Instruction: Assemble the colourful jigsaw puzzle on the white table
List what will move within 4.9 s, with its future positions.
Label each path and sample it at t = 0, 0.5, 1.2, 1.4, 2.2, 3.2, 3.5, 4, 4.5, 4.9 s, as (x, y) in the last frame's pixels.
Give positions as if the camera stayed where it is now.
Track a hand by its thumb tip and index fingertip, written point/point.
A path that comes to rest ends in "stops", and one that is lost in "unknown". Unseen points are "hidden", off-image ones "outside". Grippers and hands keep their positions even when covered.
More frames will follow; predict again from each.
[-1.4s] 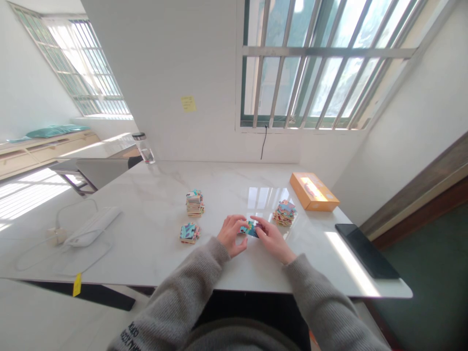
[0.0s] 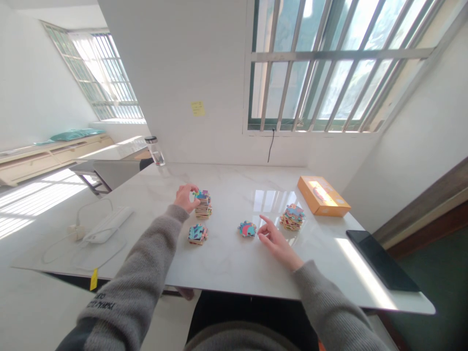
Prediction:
red and blue puzzle piece: (247, 229) (247, 229) (249, 229) (248, 228) (259, 238) (202, 194) stops
left hand: (196, 200)/(197, 193) (196, 201)/(197, 195) (245, 237)/(247, 230) (247, 235)/(248, 227) (251, 245)/(258, 240) (197, 200)/(199, 195) (195, 201)/(198, 195) (195, 199)/(198, 192) (241, 231)/(246, 222) (248, 234)/(251, 227)
right hand: (260, 234)/(259, 217) (261, 233)/(259, 217) (262, 232)/(259, 218) (262, 230)/(259, 218) (262, 232)/(259, 218) (262, 235)/(256, 225) stops

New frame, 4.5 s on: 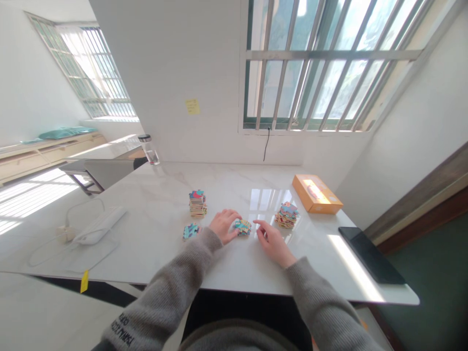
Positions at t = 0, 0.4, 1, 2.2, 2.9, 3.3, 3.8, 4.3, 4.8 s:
green and yellow puzzle piece: (242, 225) (242, 227) (250, 235) (252, 230) (244, 231) (194, 230) stops
left hand: (236, 229)/(241, 221) (243, 232)/(246, 226) (253, 243)/(254, 235) (244, 229)/(249, 226) (235, 238)/(239, 233) (186, 236)/(188, 229) (182, 239)/(185, 233) (233, 237)/(238, 232) (236, 232)/(240, 228)

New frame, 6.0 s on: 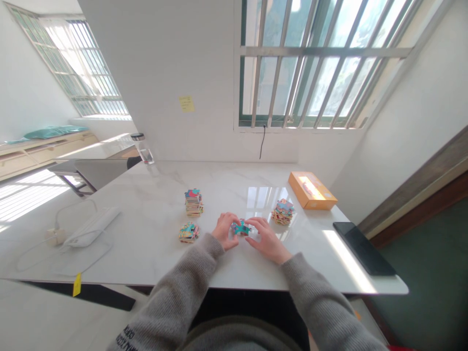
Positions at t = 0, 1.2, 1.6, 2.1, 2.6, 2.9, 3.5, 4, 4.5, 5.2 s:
turquoise patterned puzzle piece: (242, 228) (284, 207) stops
teal and magenta puzzle piece: hidden (240, 225) (240, 225) (244, 220) (246, 229) (248, 223) (242, 227) (198, 196) (192, 192) (193, 193)
left hand: (233, 237)/(239, 227) (235, 232)/(237, 223) (236, 232)/(237, 223) (240, 232)/(240, 224) (242, 236)/(245, 229) (242, 234)/(243, 224) (234, 236)/(237, 230) (192, 204)/(190, 200) (188, 196)/(186, 192) (236, 231)/(237, 224)
right hand: (249, 238)/(244, 223) (283, 207)/(287, 205) (258, 226)/(253, 219) (250, 219)/(251, 208) (251, 223)/(251, 207) (255, 220)/(254, 208) (257, 220)/(257, 208) (251, 226)/(250, 213) stops

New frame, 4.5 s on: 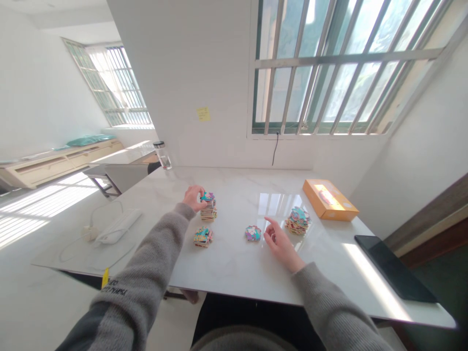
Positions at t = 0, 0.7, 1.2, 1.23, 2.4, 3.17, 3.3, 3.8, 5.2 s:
white, purple and teal puzzle piece: (253, 232) (253, 232) (252, 233) (252, 233) (257, 235) (207, 195) (207, 195) (207, 197) (208, 198)
left hand: (203, 201)/(202, 197) (249, 238)/(251, 230) (249, 239)/(251, 234) (248, 239)/(251, 234) (252, 243)/(257, 235) (204, 201)/(205, 195) (204, 200)/(205, 194) (203, 203)/(205, 199) (250, 236)/(259, 231)

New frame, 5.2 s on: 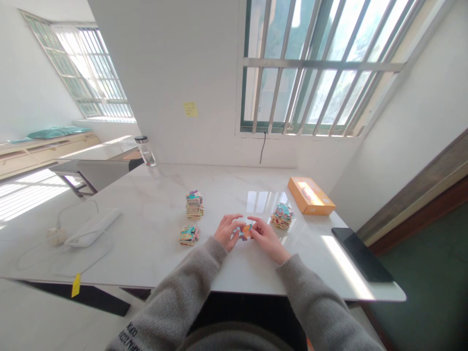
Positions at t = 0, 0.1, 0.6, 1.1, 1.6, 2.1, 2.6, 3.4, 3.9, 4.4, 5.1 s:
orange, pink and blue puzzle piece: (246, 230) (248, 228) (247, 228) (282, 210) stops
blue and mauve puzzle piece: hidden (238, 231) (238, 231) (238, 231) (238, 231) (240, 229) (243, 231) (194, 194) stops
left hand: (236, 233)/(245, 227) (239, 235)/(245, 225) (240, 236)/(242, 228) (235, 234)/(240, 224) (237, 236)/(240, 226) (236, 237)/(239, 228) (235, 238)/(241, 230) (190, 203)/(192, 193) (189, 199)/(190, 190) (204, 201)/(207, 195) (234, 236)/(240, 227)
right hand: (250, 229)/(247, 220) (251, 228)/(248, 220) (248, 234)/(247, 225) (280, 213)/(285, 208) (285, 211)/(287, 209) (251, 234)/(245, 226) (249, 237)/(246, 226) (257, 230)/(254, 216) (257, 229)/(256, 214) (258, 229)/(255, 214) (257, 231)/(250, 224)

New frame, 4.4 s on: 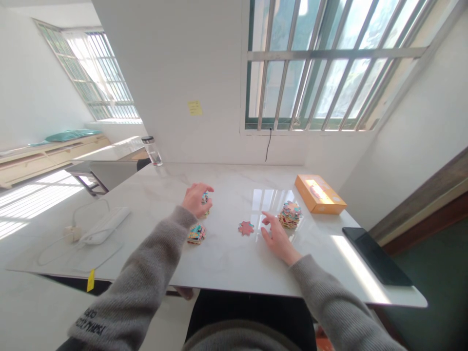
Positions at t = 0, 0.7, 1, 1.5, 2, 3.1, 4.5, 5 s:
pink puzzle piece: (246, 227) (247, 228) (254, 230) (257, 229) (254, 227) (292, 208) stops
pink puzzle piece with blue edge: hidden hidden hidden (246, 230) (246, 230) (246, 230) (258, 232) (256, 231)
left hand: (210, 200)/(212, 194) (240, 235)/(246, 226) (244, 237)/(248, 231) (248, 235)/(251, 231) (247, 235)/(248, 228) (245, 236)/(243, 228) (252, 241)/(254, 227) (248, 239)/(248, 232)
right hand: (264, 228)/(262, 213) (263, 230)/(256, 223) (260, 231)/(256, 219) (261, 228)/(258, 221) (263, 231)/(260, 217) (292, 210)/(295, 208) (259, 229)/(259, 226) (262, 232)/(261, 221)

